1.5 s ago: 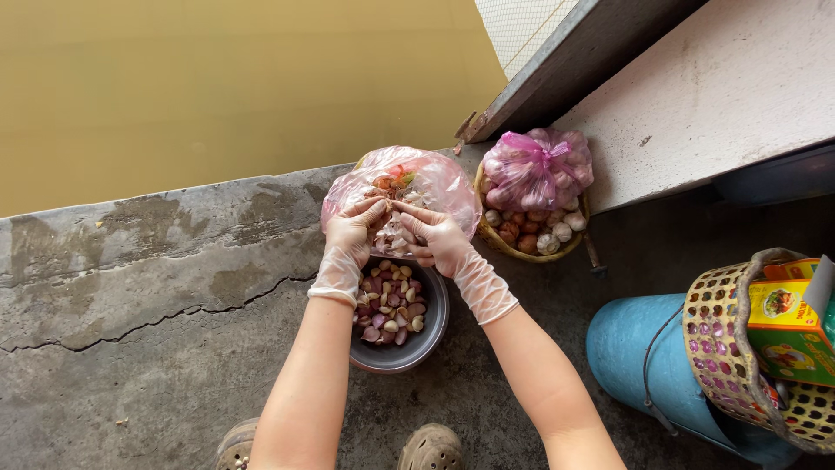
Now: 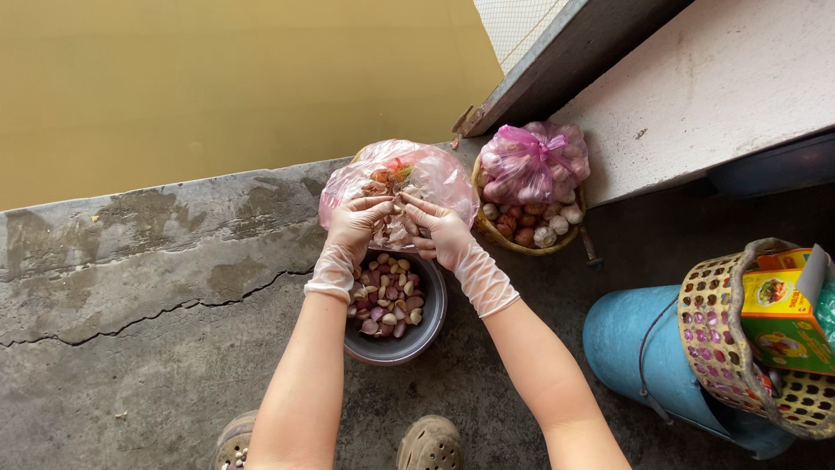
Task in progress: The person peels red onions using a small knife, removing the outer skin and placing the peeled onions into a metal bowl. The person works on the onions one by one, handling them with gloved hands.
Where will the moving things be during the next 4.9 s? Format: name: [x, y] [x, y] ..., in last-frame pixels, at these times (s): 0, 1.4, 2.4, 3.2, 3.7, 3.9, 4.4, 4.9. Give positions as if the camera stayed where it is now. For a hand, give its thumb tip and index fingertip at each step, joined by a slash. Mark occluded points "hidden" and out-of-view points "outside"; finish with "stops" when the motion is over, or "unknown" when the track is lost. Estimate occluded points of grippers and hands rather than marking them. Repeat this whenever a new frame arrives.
small dark-bladed knife: [395, 200] [396, 198] [404, 255] [388, 208] [392, 192] [394, 187] [398, 187] [414, 186]
pale garlic clove: [394, 201] [398, 210] [408, 271] hidden hidden hidden hidden hidden
pale garlic clove: hidden hidden hidden [379, 205] [385, 195] [386, 189] [392, 190] [382, 189]
left hand: [390, 205]/[391, 200] [389, 205]/[393, 202] [372, 197]/[368, 189] [383, 200]/[380, 198] [390, 195]/[388, 187] [378, 195]/[376, 186] [388, 196]/[390, 186] [373, 189]/[377, 180]
right hand: [412, 210]/[400, 195] [397, 218]/[404, 211] [402, 271]/[407, 276] [392, 224]/[390, 198] [401, 207]/[398, 193] [408, 201]/[397, 187] [415, 202]/[402, 194] [421, 201]/[413, 190]

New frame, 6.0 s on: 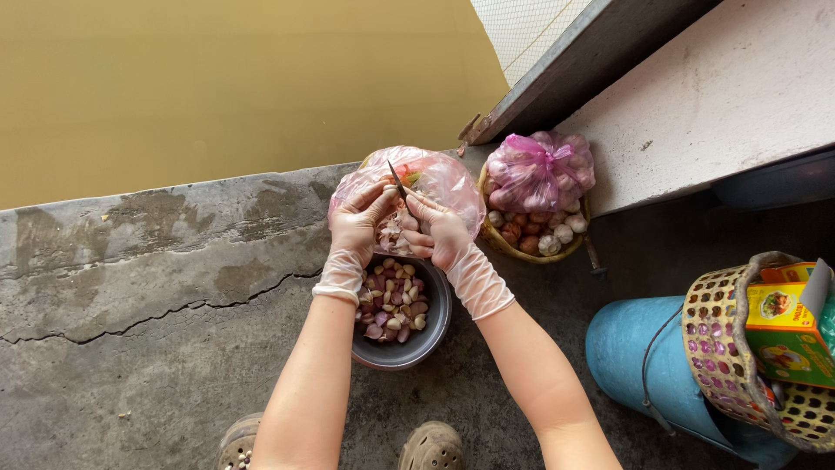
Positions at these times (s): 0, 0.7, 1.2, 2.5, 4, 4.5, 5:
small dark-bladed knife: [401, 189] [397, 190] [415, 187] [523, 214] [445, 177] [421, 173] [438, 175]
small copper-skinned red onion: hidden hidden hidden hidden [437, 184] [411, 187] [386, 190]
left hand: [389, 195]/[388, 184] [392, 195]/[389, 187] [385, 199]/[387, 187] [393, 210]/[397, 203] [389, 186]/[400, 181] [414, 165]/[413, 184] [401, 175]/[407, 178]
right hand: [415, 200]/[402, 195] [403, 202]/[397, 189] [414, 194]/[413, 218] [515, 220]/[523, 215] [425, 195]/[435, 180] [413, 178]/[418, 172] [430, 184]/[419, 189]

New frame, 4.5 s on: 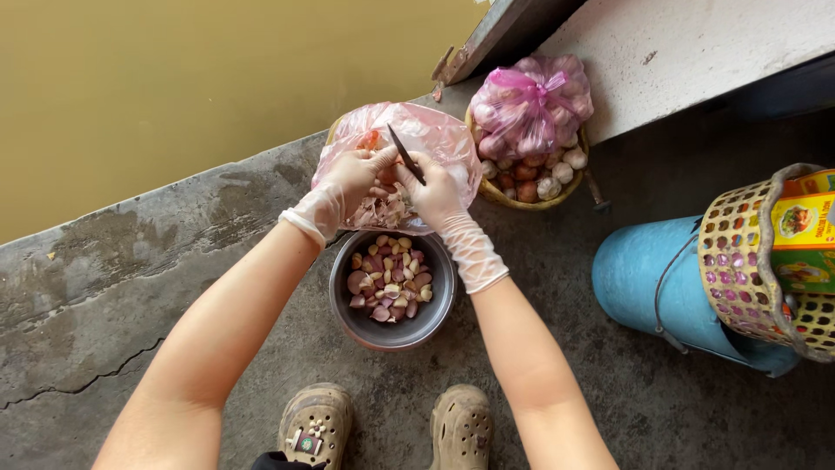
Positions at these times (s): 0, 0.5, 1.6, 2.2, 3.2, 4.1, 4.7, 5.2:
small dark-bladed knife: [407, 159] [426, 157] [392, 176] [396, 174] stops
small red onion: [397, 166] [408, 181] [382, 174] [386, 173] [386, 170] stops
small copper-skinned red onion: [399, 176] [371, 186] hidden hidden [362, 190] stops
left hand: [395, 149]/[398, 169] [385, 166]/[391, 166] [383, 168]/[384, 165] [385, 170]/[385, 169] [383, 172]/[383, 162] [379, 168]/[387, 167] stops
right hand: [400, 168]/[403, 158] [420, 170]/[407, 176] [395, 190]/[398, 168] [395, 191]/[395, 168] [406, 191]/[401, 163] [400, 196]/[399, 166] stops

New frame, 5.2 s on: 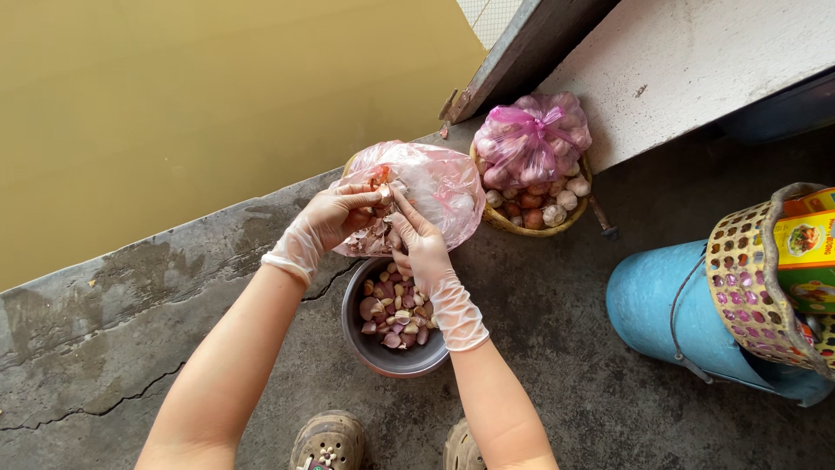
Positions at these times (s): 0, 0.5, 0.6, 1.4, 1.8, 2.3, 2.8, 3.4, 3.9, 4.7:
left hand: [375, 193]/[381, 191] [381, 192]/[389, 188] [383, 198]/[389, 192] [380, 211]/[383, 201] [377, 203]/[383, 185] [375, 199]/[374, 182] [379, 197]/[377, 190] [381, 207]/[381, 186] stops
right hand: [395, 220]/[394, 194] [414, 211]/[399, 196] [417, 211]/[400, 198] [396, 230]/[385, 207] [409, 215]/[398, 194] [402, 219]/[399, 197] [395, 215]/[392, 193] [399, 216]/[393, 197] [393, 209]/[394, 194] [407, 214]/[395, 196]

